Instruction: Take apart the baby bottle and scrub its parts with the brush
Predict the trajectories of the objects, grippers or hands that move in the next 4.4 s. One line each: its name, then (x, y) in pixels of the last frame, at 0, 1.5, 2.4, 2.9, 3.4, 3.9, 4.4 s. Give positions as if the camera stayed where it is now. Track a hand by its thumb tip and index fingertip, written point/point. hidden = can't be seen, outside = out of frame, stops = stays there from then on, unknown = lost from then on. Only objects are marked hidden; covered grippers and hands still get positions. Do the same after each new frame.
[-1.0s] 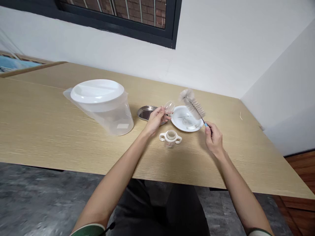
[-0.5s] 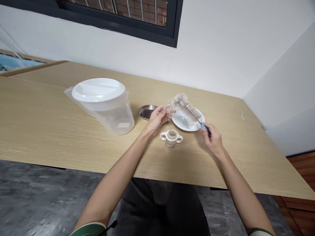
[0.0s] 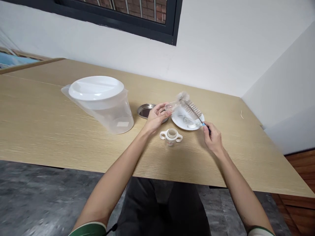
left hand: (171, 112)/(168, 105) (173, 112)/(169, 107) (175, 116)/(167, 105) (174, 114)/(169, 106) (167, 106)/(165, 101) (169, 109)/(167, 104) (170, 111)/(166, 104)

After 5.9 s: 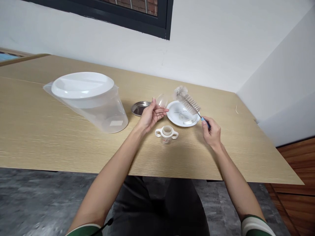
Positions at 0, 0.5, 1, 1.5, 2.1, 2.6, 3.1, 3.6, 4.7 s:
clear plastic bottle cap: (162, 102) (162, 102) (162, 103) (164, 107) (164, 107) (164, 106) (165, 109) (164, 109) (165, 103)
left hand: (154, 96)/(163, 108) (156, 97)/(162, 108) (164, 104)/(161, 106) (167, 111)/(163, 101) (167, 111)/(162, 103) (164, 104)/(163, 100) (167, 110)/(163, 102) (169, 113)/(162, 106) (165, 106)/(164, 106)

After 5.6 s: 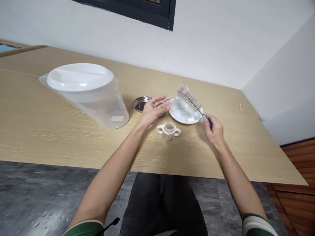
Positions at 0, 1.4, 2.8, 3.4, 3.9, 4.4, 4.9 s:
bottle brush with blue handle: (194, 106) (191, 109) (189, 118) stops
clear plastic bottle cap: (167, 102) (167, 104) (168, 108) stops
left hand: (170, 109)/(165, 98) (171, 112)/(165, 98) (173, 111)/(172, 102) (173, 114)/(172, 102) (173, 113)/(170, 103) stops
right hand: (205, 120)/(201, 116) (203, 122)/(200, 119) (197, 126)/(197, 126) (198, 125)/(196, 128) (196, 126)/(197, 125) (195, 126)/(197, 124) (196, 125)/(201, 125)

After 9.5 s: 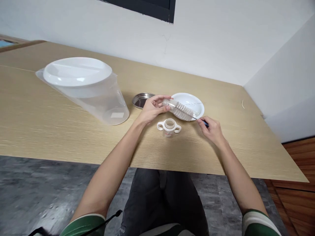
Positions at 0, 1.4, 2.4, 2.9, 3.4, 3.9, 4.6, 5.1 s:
left hand: (171, 109)/(170, 98) (171, 103)/(169, 99) (169, 102)/(166, 96) (170, 106)/(168, 98) (172, 108)/(168, 99) (173, 110)/(168, 99) stops

